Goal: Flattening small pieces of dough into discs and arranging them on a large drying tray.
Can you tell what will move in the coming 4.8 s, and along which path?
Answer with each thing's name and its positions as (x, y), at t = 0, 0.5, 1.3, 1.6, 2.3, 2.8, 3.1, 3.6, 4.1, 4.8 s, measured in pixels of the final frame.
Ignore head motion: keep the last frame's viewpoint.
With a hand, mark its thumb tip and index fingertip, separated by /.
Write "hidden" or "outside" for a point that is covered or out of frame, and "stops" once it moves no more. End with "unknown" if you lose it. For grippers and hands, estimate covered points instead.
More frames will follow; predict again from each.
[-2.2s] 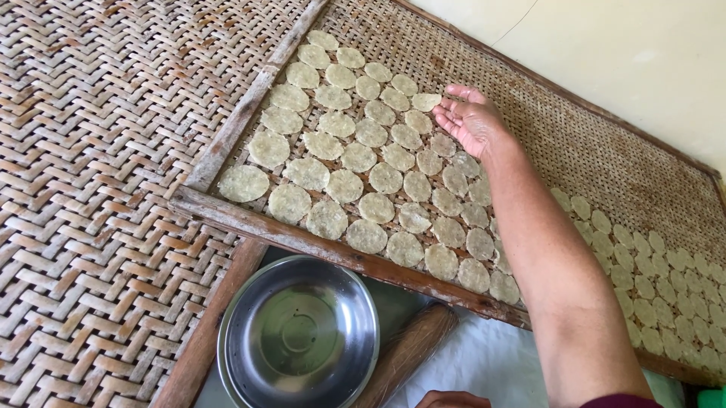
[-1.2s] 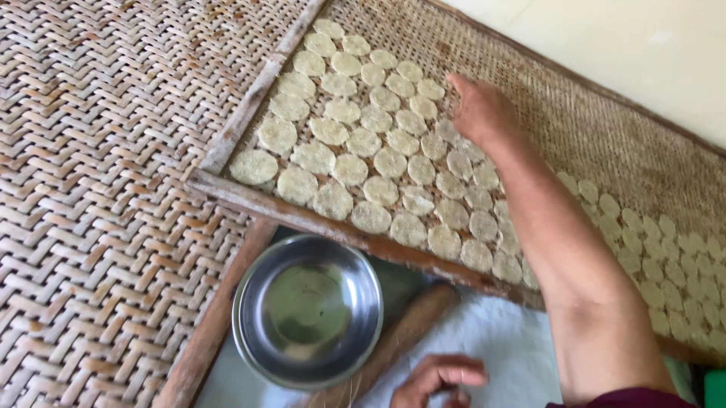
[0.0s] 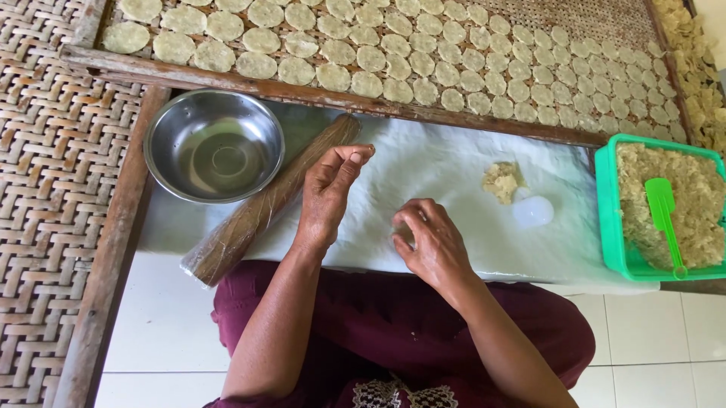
left hand: (357, 155)/(369, 154) (358, 158)/(368, 153) (357, 157)/(367, 152) (359, 157)/(369, 152) (361, 159)/(370, 152) (362, 159)/(372, 154) (371, 165)/(380, 161) stops
right hand: (395, 241)/(398, 223) (456, 234)/(438, 227) (396, 245)/(402, 229) (410, 233)/(401, 209) (400, 242)/(390, 210) (396, 241)/(388, 208) (413, 230)/(410, 199) (429, 224)/(417, 203) (412, 253)/(413, 233) (420, 221)/(404, 191)

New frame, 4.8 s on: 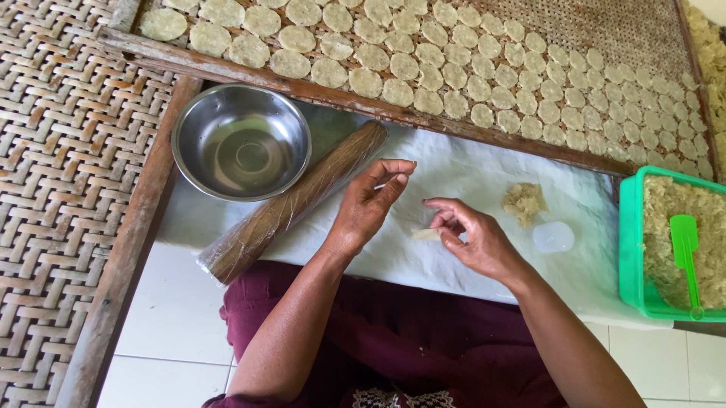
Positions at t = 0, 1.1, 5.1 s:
thin pale dough disc: (427, 235) (431, 187) outside
left hand: (404, 178)/(411, 169) (386, 164)/(413, 159) (426, 273)/(439, 264)
right hand: (441, 234)/(427, 203) (449, 190)/(450, 158) (276, 200)/(267, 156)

